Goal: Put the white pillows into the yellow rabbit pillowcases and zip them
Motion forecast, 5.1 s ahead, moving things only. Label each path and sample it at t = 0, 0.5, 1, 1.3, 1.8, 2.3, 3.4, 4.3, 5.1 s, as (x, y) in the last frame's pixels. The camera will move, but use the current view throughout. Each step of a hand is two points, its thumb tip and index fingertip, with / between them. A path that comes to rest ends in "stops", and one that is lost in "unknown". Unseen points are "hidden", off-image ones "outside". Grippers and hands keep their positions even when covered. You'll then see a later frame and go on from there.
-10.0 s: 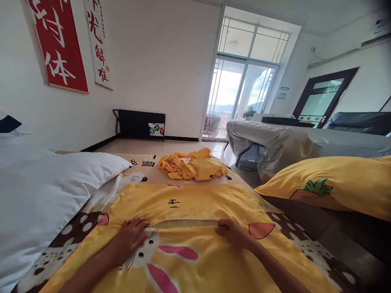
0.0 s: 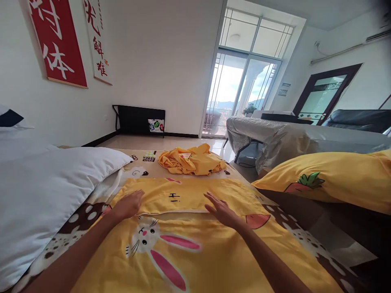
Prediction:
yellow rabbit pillowcase: (182, 231) (183, 224) (184, 223) (183, 221) (183, 224) (187, 228) (184, 223) (187, 221) (184, 224)
left hand: (140, 200)/(144, 193) (142, 187)/(140, 181) (129, 184)/(129, 178) (172, 189)/(176, 183) (179, 191)/(180, 186) (179, 191)/(179, 186) (135, 186)/(134, 181) (170, 206)/(170, 205) (166, 209)/(166, 212)
right hand: (205, 205)/(203, 195) (211, 187)/(211, 182) (234, 185)/(236, 180) (192, 186)/(190, 181) (189, 193)/(188, 187) (237, 195)/(236, 189) (225, 187)/(224, 179) (197, 208)/(194, 205) (200, 208)/(197, 209)

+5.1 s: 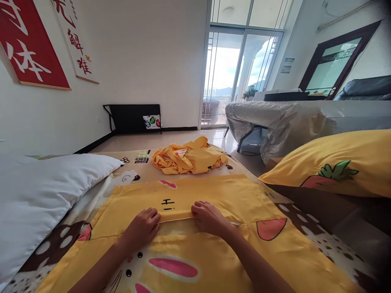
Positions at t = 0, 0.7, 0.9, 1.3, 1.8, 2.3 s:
yellow rabbit pillowcase: (178, 239) (177, 244) (176, 241) (189, 231) (178, 228) (179, 239)
white pillow: (43, 197) (43, 197) (43, 197) (43, 197) (43, 197) outside
left hand: (156, 222)/(157, 226) (172, 220)/(175, 218) (183, 221)/(185, 217) (184, 204)/(177, 200) (163, 195)/(160, 191) (42, 213)/(41, 212)
right hand: (198, 217)/(194, 218) (184, 244)/(182, 244) (180, 246)/(179, 246) (177, 275)/(176, 266) (176, 255)/(177, 249) (186, 245)/(183, 240)

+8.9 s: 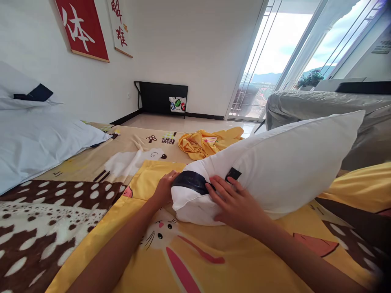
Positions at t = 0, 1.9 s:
white pillow: (269, 173) (291, 229)
right hand: (212, 213)/(206, 186) (217, 183)/(217, 187)

